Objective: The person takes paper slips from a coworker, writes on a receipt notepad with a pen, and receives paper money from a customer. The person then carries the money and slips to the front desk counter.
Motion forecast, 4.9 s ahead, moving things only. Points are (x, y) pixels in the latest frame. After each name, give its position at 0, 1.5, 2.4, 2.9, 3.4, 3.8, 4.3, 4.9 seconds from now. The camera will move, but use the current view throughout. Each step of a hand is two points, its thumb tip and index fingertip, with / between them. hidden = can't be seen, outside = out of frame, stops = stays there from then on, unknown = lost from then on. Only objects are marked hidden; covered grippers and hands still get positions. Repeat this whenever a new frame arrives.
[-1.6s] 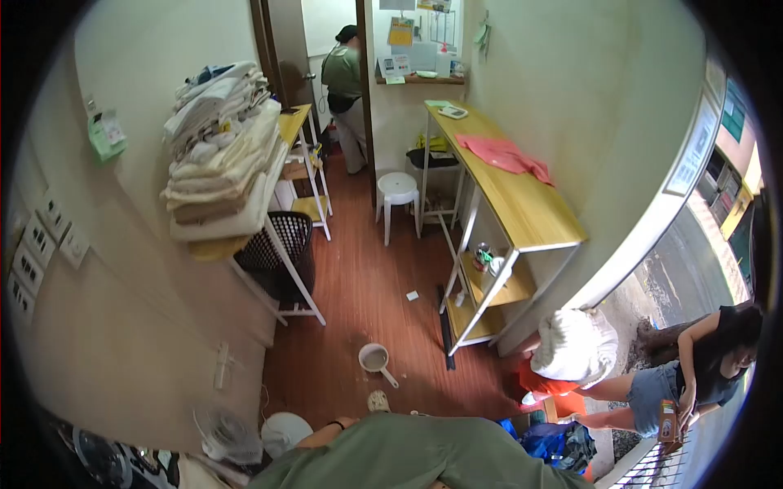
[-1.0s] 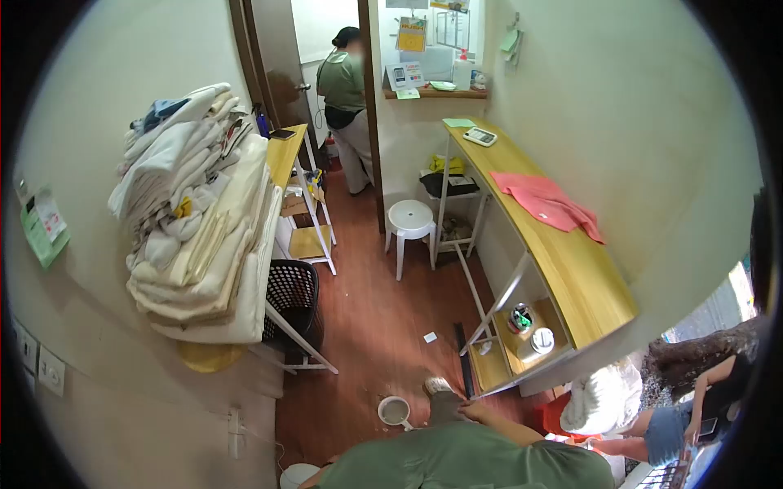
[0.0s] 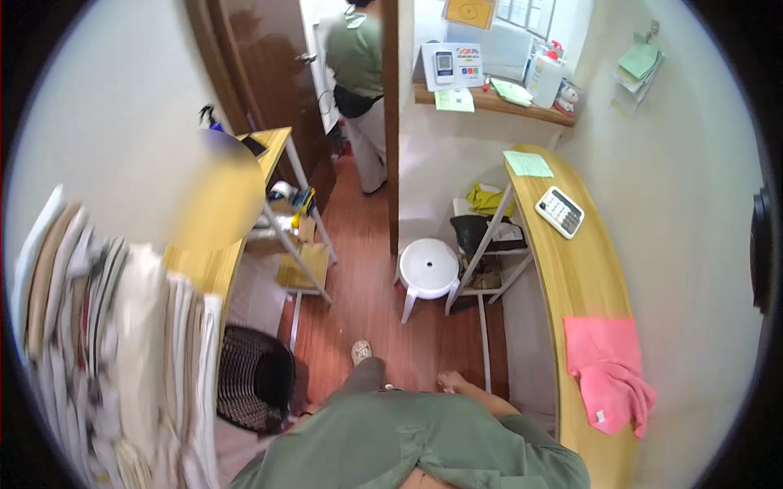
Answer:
left hand: (330, 399)/(327, 402) (393, 104)/(396, 105) (437, 107)/(440, 108) (424, 128)/(428, 129) (415, 133)/(417, 131) (418, 133)/(418, 133) (411, 114)/(411, 114) (408, 110)/(410, 114)
right hand: (439, 377)/(441, 383) (407, 230)/(407, 237) (454, 164)/(460, 168) (417, 39)/(425, 34) (382, 50)/(381, 28) (383, 54)/(381, 33) (380, 57)/(377, 40) (332, 50)/(338, 49)

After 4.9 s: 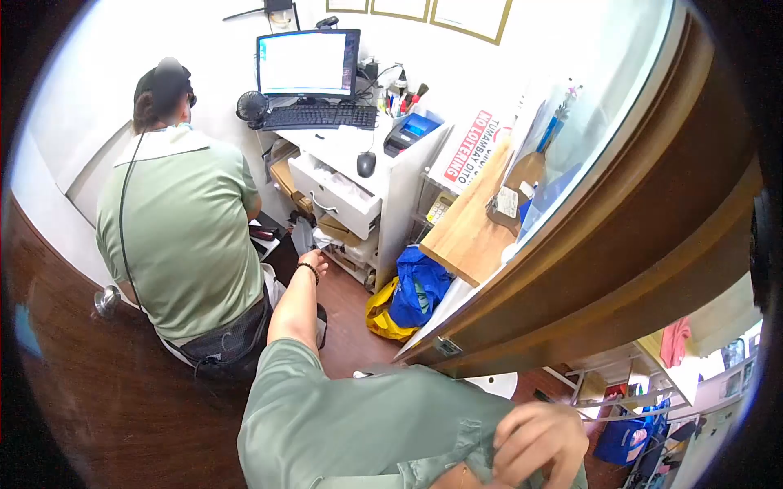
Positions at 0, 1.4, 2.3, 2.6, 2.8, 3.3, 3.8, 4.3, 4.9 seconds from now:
green paper slips: hidden (314, 316) (532, 417) (574, 428) (616, 454) (656, 467) (680, 461) (682, 469) (691, 455)
left hand: (317, 250)/(319, 251) (319, 308)/(341, 311) (518, 406)/(513, 403) (582, 416)/(578, 412) (611, 449)/(609, 448) (662, 453)/(655, 456) (680, 461)/(678, 466) (684, 462)/(683, 467) (692, 453)/(691, 455)

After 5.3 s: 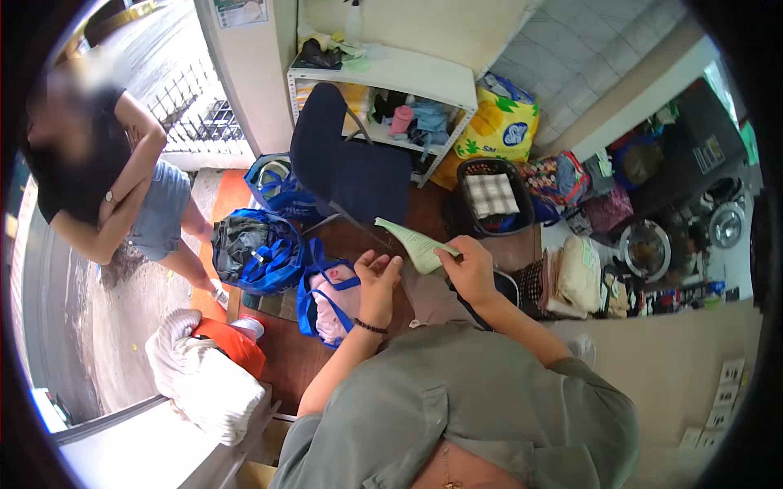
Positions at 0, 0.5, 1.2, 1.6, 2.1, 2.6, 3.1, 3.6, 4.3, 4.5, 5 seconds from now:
green paper slips: (418, 247) (408, 139) (396, 101) (389, 80) (370, 70) (373, 82) (385, 71) (403, 58) (411, 116) (427, 135) (423, 134)
small white spiral notepad: hidden (376, 51) (376, 51) (376, 51) (376, 51) (376, 51) (376, 56) (398, 38) (394, 76) (393, 91) (388, 142)
mint green pen: hidden hidden hidden hidden hidden hidden hidden (399, 30) (391, 87) (388, 88) (378, 91)
left hand: (394, 260)/(386, 248) (415, 146)/(415, 146) (403, 110)/(398, 110) (394, 86)/(387, 85) (391, 76)/(396, 83) (388, 86)/(387, 90) (387, 72)/(380, 76) (403, 64)/(398, 65) (416, 121)/(387, 134) (426, 142)/(411, 140) (421, 142)/(406, 143)
right hand: (440, 258)/(444, 250) (441, 143)/(432, 137) (418, 103)/(415, 96) (403, 77)/(404, 79) (381, 53)/(378, 54) (380, 48)/(372, 41) (380, 48)/(378, 43) (400, 34)/(393, 29) (400, 106)/(380, 104) (412, 121)/(394, 122) (399, 121)/(392, 121)

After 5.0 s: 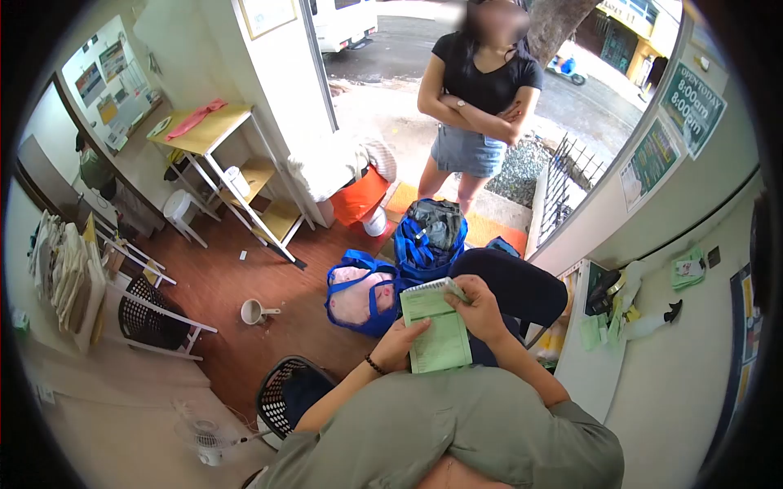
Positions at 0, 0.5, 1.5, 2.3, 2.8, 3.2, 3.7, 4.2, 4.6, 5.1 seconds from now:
green paper slips: (437, 329) (469, 313) (448, 314) (443, 332) (443, 332) (445, 335) (449, 337) stops
small white spiral notepad: (431, 287) (440, 279) (413, 285) (413, 301) (417, 296) (419, 298) (424, 298) stops
mint green pen: (496, 290) (492, 278) (465, 266) (468, 288) (467, 296) (469, 299) (474, 301) stops
left hand: (427, 323)/(434, 314) (451, 310)/(452, 296) (441, 316)/(441, 299) (436, 332)/(436, 312) (435, 331)/(438, 313) (435, 333)/(438, 315) (439, 335)/(443, 317) stops
right hand: (448, 297)/(451, 292) (481, 288)/(483, 285) (459, 267)/(455, 266) (426, 304)/(446, 305) (431, 307)/(449, 309) (433, 309)/(449, 312) (438, 309)/(454, 313) (445, 304)/(461, 309) stops

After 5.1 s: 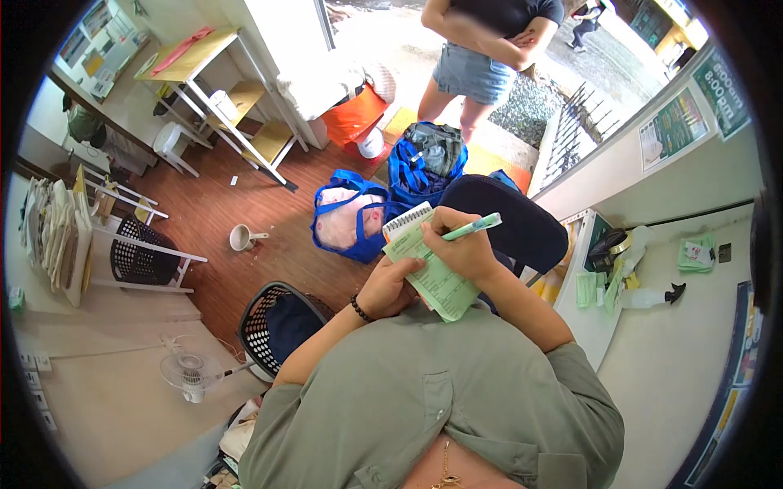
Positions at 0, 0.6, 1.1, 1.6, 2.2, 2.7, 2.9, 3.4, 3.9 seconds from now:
green paper slips: (434, 269) (434, 270) (435, 268) (428, 257) (420, 253) stops
small white spiral notepad: (409, 220) (410, 221) (411, 219) (400, 210) (394, 210) stops
mint green pen: (467, 229) (469, 228) (471, 228) (473, 225) (460, 211) (451, 221) (453, 216) (455, 214) (452, 220)
left hand: (421, 265)/(428, 241) (422, 265)/(428, 242) (422, 263)/(429, 241) (427, 254)/(433, 231) (415, 253)/(421, 234) (410, 251)/(417, 231) (409, 250)/(415, 231) (411, 253)/(418, 234) (414, 252)/(421, 237)
right hand: (424, 229)/(441, 238) (427, 228)/(442, 238) (429, 228)/(447, 236) (432, 199)/(423, 201) (405, 217)/(427, 222) (405, 219)/(424, 228) (406, 215)/(424, 226) (409, 216)/(426, 226) (399, 223)/(406, 223)

